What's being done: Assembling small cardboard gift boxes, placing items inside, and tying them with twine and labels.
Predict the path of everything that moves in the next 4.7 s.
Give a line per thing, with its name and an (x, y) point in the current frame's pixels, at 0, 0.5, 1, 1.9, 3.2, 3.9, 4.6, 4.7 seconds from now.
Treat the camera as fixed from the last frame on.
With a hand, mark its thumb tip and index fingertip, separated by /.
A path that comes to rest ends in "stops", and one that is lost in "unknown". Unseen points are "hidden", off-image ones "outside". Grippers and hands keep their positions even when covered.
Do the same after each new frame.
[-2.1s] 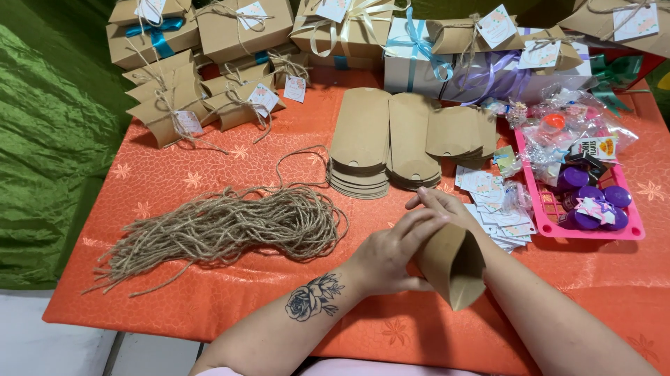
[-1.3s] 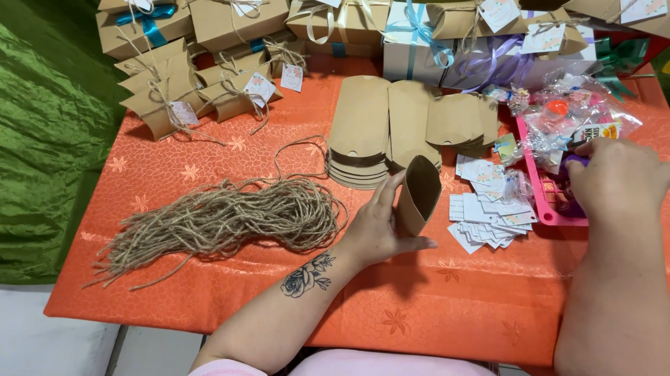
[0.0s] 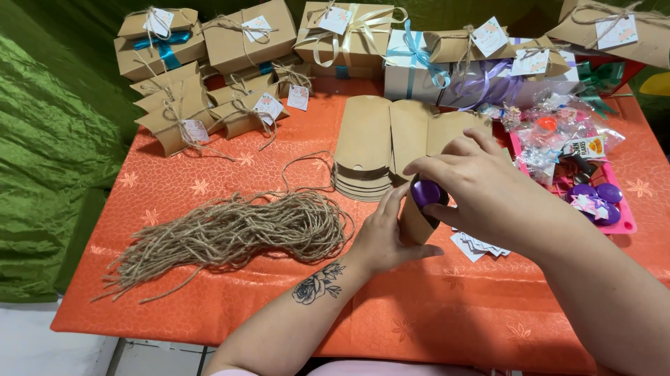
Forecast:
kraft cardboard pillow box: (419, 214) (417, 205) (424, 226) (428, 232) (436, 227) (433, 240) (419, 210) (420, 211)
left hand: (439, 253)/(412, 182) (435, 248)/(397, 174) (419, 236)/(415, 202) (408, 226)/(429, 202) (442, 258)/(425, 188) (444, 283)/(423, 193) (438, 252)/(412, 178) (437, 248)/(413, 180)
right hand: (428, 209)/(412, 176) (414, 227)/(440, 155) (449, 230)/(446, 207) (452, 227)/(432, 214) (466, 209)/(459, 188) (448, 218)/(440, 202) (427, 238)/(421, 209) (432, 238)/(424, 229)

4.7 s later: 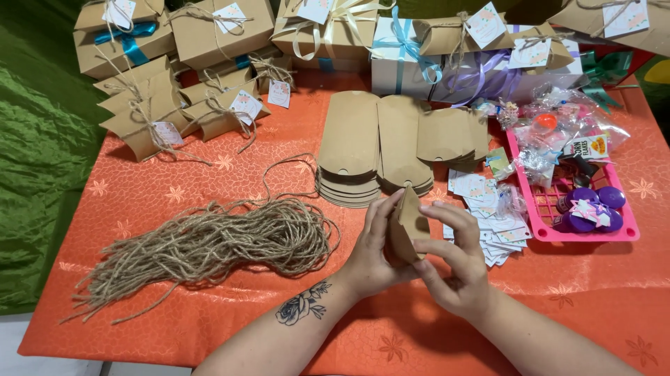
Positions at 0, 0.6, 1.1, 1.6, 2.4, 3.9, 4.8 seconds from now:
kraft cardboard pillow box: (408, 227) (410, 229) (409, 232) (409, 232) (406, 231) (408, 250) (425, 214)
left hand: (427, 267)/(402, 192) (425, 269)/(410, 197) (423, 269)/(412, 196) (418, 267)/(409, 199) (422, 265)/(409, 195) (402, 258)/(389, 231) (431, 259)/(401, 193)
right hand: (421, 259)/(413, 248) (416, 259)/(411, 232) (405, 270)/(421, 194) (415, 258)/(409, 250) (407, 264)/(419, 205) (429, 253)/(408, 228) (445, 209)/(464, 205)

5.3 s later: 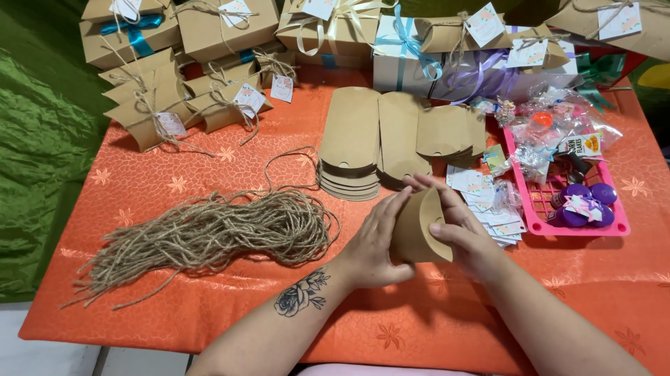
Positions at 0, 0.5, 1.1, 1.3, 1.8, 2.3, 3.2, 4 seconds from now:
kraft cardboard pillow box: (421, 228) (423, 230) (424, 229) (420, 233) (407, 238) (393, 237) stops
strand of jute twine: hidden hidden hidden hidden hidden hidden (294, 185) (402, 166)
left hand: (407, 264)/(410, 190) (407, 267)/(418, 196) (405, 263)/(421, 197) (396, 264)/(423, 205) (401, 256)/(413, 202) (297, 163)/(312, 155) (305, 208)/(301, 157) (299, 181)/(317, 168)
right hand: (431, 232)/(419, 176) (429, 209)/(420, 188) (436, 186)/(421, 189) (438, 198)/(428, 189) (425, 212)/(411, 196) (331, 224)/(329, 226) (305, 183)/(290, 162) (509, 141)/(524, 129)

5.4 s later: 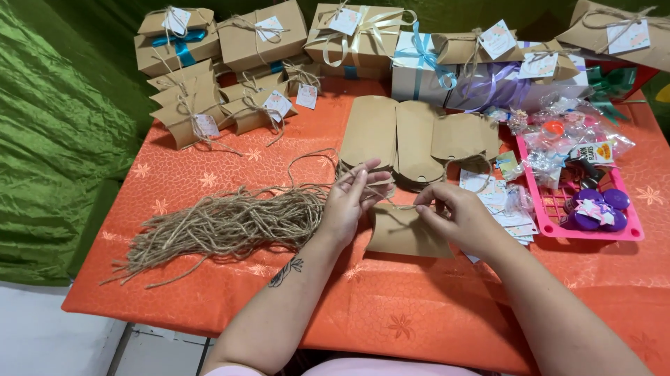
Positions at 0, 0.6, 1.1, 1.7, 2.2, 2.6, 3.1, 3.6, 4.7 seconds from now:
strand of jute twine: (403, 207) (415, 187) (406, 194) (402, 161) (405, 183) (417, 201) (410, 204) (420, 164) (439, 171)
left hand: (365, 171)/(376, 160) (401, 195)/(412, 183) (403, 195)/(413, 183) (323, 165)/(331, 142) (351, 163)/(318, 121) (380, 202)/(385, 198) (367, 195)/(364, 195) (361, 190)/(365, 187) (373, 210)/(373, 213)
right hand: (422, 209)/(418, 204) (427, 191)/(424, 185) (403, 205)/(405, 196) (467, 174)/(458, 164) (467, 173)/(460, 167) (472, 179)/(466, 173) (455, 198)/(455, 195) (459, 198)/(459, 192) (440, 230)/(456, 240)

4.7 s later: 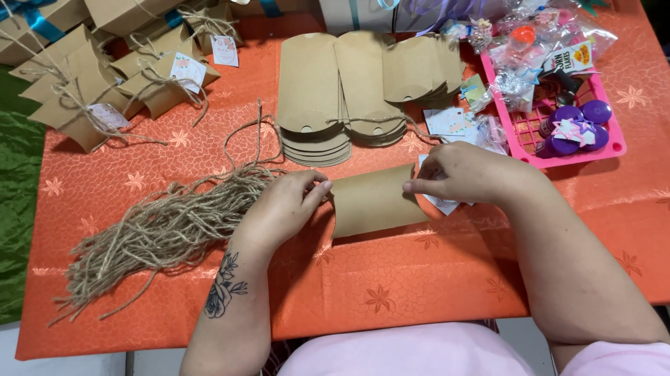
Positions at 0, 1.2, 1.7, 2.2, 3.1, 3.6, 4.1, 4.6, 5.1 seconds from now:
kraft cardboard pillow box: (377, 201) (374, 200) (369, 191) (373, 193) (370, 193) (359, 197) (332, 223) stops
strand of jute twine: (403, 121) (403, 121) (403, 121) (403, 121) (403, 121) (371, 126) (366, 130) (362, 154) (354, 154)
left hand: (325, 184)/(328, 184) (337, 238)/(326, 183) (336, 232)/(323, 177) (334, 229)/(325, 174) (302, 184)/(307, 168) (300, 192)/(293, 193) (333, 171)/(340, 158) (359, 182)/(361, 138) (351, 174)/(357, 146)
right hand: (403, 193)/(424, 196) (404, 201)/(433, 204) (399, 177)/(438, 190) (404, 192)/(437, 195) (434, 164)/(431, 164) (398, 165)/(396, 154) (393, 152)/(392, 131) (380, 179)/(361, 138) (381, 175)/(368, 148)

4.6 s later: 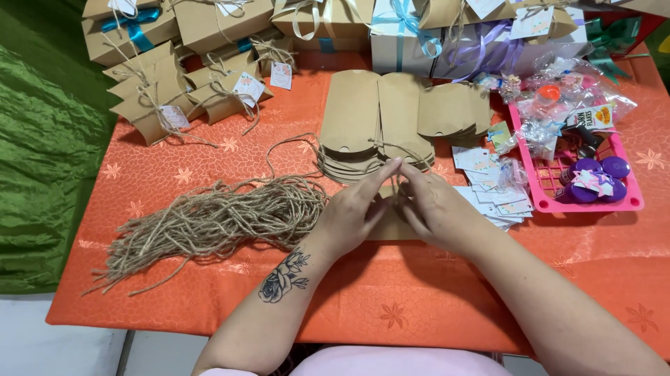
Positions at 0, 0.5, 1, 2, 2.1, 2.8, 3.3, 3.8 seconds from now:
strand of jute twine: (396, 175) (389, 175) (391, 192) (394, 198) (395, 199) (389, 205) (383, 202) (379, 202)
left hand: (388, 201)/(398, 161) (384, 192)/(393, 168) (384, 194)/(389, 188) (346, 197)/(327, 203) (345, 200)/(324, 206) (320, 204)/(303, 207) (325, 199)/(318, 178) (434, 228)/(451, 231)
right hand: (407, 201)/(395, 163) (408, 198)/(400, 173) (400, 193)/(398, 187) (458, 185)/(475, 200) (459, 188)/(475, 203) (464, 201)/(494, 208) (459, 180)/(448, 183) (445, 185)/(415, 163)

